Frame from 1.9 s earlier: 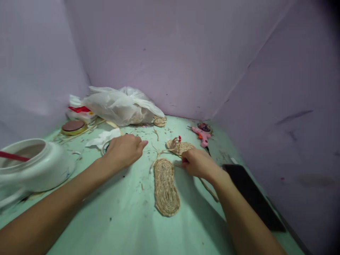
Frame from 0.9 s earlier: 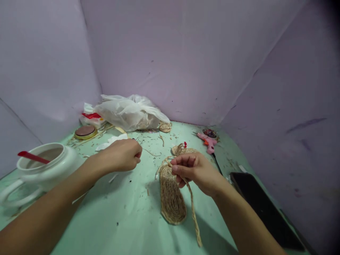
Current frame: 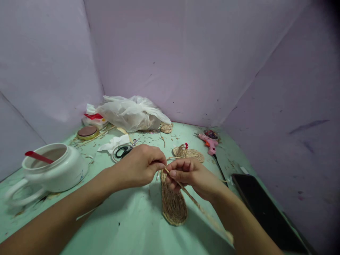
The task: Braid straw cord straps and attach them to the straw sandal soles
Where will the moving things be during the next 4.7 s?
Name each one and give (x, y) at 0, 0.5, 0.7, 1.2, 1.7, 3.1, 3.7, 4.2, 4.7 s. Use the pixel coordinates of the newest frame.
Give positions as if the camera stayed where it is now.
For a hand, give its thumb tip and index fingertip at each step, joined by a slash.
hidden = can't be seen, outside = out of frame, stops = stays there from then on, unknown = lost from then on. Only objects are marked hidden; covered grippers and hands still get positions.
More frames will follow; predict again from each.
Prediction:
twisted straw cord: (192, 198) (192, 200) (192, 200) (186, 198) (187, 189) (168, 167) (169, 164) (169, 161) (182, 184)
thin white tape roll: (122, 154) (122, 154) (122, 154) (128, 152) (132, 151) (158, 144) (159, 144) (162, 148) (165, 152)
left hand: (163, 165)/(165, 172) (157, 158)/(158, 162) (158, 162)/(159, 166) (139, 155)/(139, 160) (128, 162)/(130, 163) (164, 154)/(166, 158) (162, 155)/(166, 161) (164, 157)/(168, 164) (162, 161)/(164, 167)
right hand: (167, 174)/(167, 173) (165, 170)/(168, 173) (165, 170)/(167, 173) (166, 163)/(168, 167) (173, 156)/(174, 161) (164, 171)/(158, 171) (170, 165)/(167, 169) (171, 164)/(164, 164) (173, 158)/(171, 163)

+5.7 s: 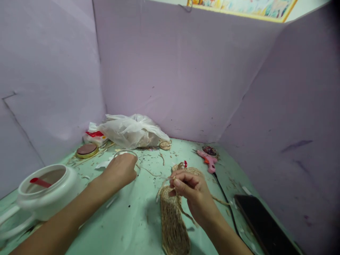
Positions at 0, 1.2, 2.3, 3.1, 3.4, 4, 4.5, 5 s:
twisted straw cord: (182, 208) (180, 205) (169, 183) (174, 180) (172, 180) (166, 186) (195, 230) (190, 230)
thin white tape roll: (125, 158) (121, 175) stops
left hand: (136, 166)/(137, 170) (165, 180)/(162, 189) (166, 180)/(164, 191) (166, 172)/(162, 157) (169, 177)/(162, 195) (162, 184)/(163, 195) (166, 187)/(167, 196) (167, 172)/(162, 191)
right hand: (174, 181)/(174, 185) (168, 181)/(169, 191) (172, 188)/(161, 186) (178, 183)/(172, 185) (177, 185)/(170, 183) (169, 189)/(162, 186) (165, 192)/(170, 187) (170, 185)/(168, 183)

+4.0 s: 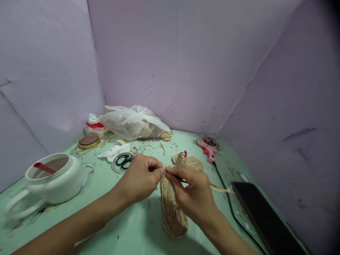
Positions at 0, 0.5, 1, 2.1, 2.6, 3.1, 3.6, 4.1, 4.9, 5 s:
twisted straw cord: (166, 172) (193, 210) (188, 210) (205, 227) (189, 213) (167, 171) (168, 173) (180, 202) (181, 208) (182, 205)
left hand: (162, 170)/(163, 180) (166, 173)/(167, 181) (167, 159)/(163, 176) (163, 170)/(163, 179) (166, 169)/(165, 176) (165, 166)/(166, 175) (170, 173)/(168, 174) (169, 176)/(164, 168) (166, 170)/(166, 174) (166, 172)/(166, 176)
right hand: (169, 174)/(162, 172) (166, 177)/(170, 173) (170, 171)/(168, 170) (166, 170)/(168, 173) (168, 170)/(170, 171) (168, 174)/(165, 168) (170, 171)/(167, 169) (168, 171)/(169, 169) stops

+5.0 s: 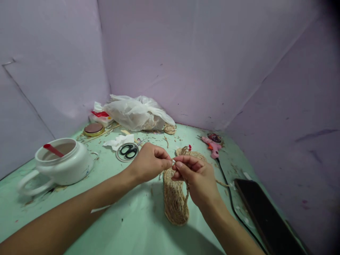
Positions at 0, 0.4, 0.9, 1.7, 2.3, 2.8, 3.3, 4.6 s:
twisted straw cord: (186, 196) (198, 206) (199, 204) (198, 202) (184, 190) (177, 178) (179, 155) (184, 190)
left hand: (171, 163)/(171, 167) (168, 158)/(170, 163) (176, 170)/(178, 168) (178, 171)/(174, 174) (171, 152)/(164, 157) (163, 147)/(159, 151) (161, 155)/(156, 157) (170, 163)/(178, 158)
right hand: (174, 161)/(176, 160) (175, 170)/(178, 167) (178, 170)/(179, 166) (177, 175)/(177, 182) (174, 164)/(170, 173) (173, 165)/(167, 166) (186, 152)/(184, 152) (173, 162)/(172, 163)

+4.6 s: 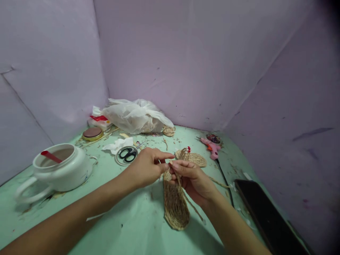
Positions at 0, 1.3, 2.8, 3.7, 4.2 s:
twisted straw cord: (183, 193) (200, 183) (176, 165) (169, 168) (173, 162)
thin white tape roll: (126, 156) (132, 149) (164, 144) (165, 148) (168, 152)
left hand: (169, 166)/(177, 161) (133, 166)/(136, 166) (162, 155)/(167, 157) (166, 158)/(168, 161) (169, 160)/(173, 158)
right hand: (172, 165)/(171, 166) (189, 154)/(189, 158) (176, 168)/(172, 169) (172, 169)/(167, 171) (177, 164)/(171, 165)

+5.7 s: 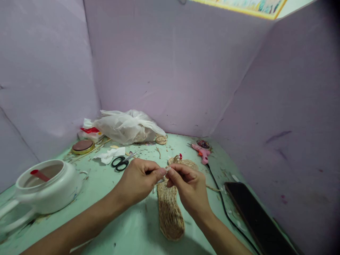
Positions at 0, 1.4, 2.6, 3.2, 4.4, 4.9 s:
twisted straw cord: (168, 174) (174, 196) (172, 169) (169, 170) (167, 178) (180, 205)
thin white tape roll: (161, 178) hidden (167, 184) (157, 193) (163, 174) hidden
left hand: (164, 171)/(158, 186) (160, 174)/(166, 180) (166, 169)/(164, 165) (171, 174)/(166, 184) (165, 180)/(159, 190) (162, 190)/(162, 196)
right hand: (168, 169)/(166, 172) (165, 182)/(168, 184) (173, 170)/(170, 168) (172, 170)/(167, 166) (167, 178)/(173, 184) (165, 183)/(170, 197)

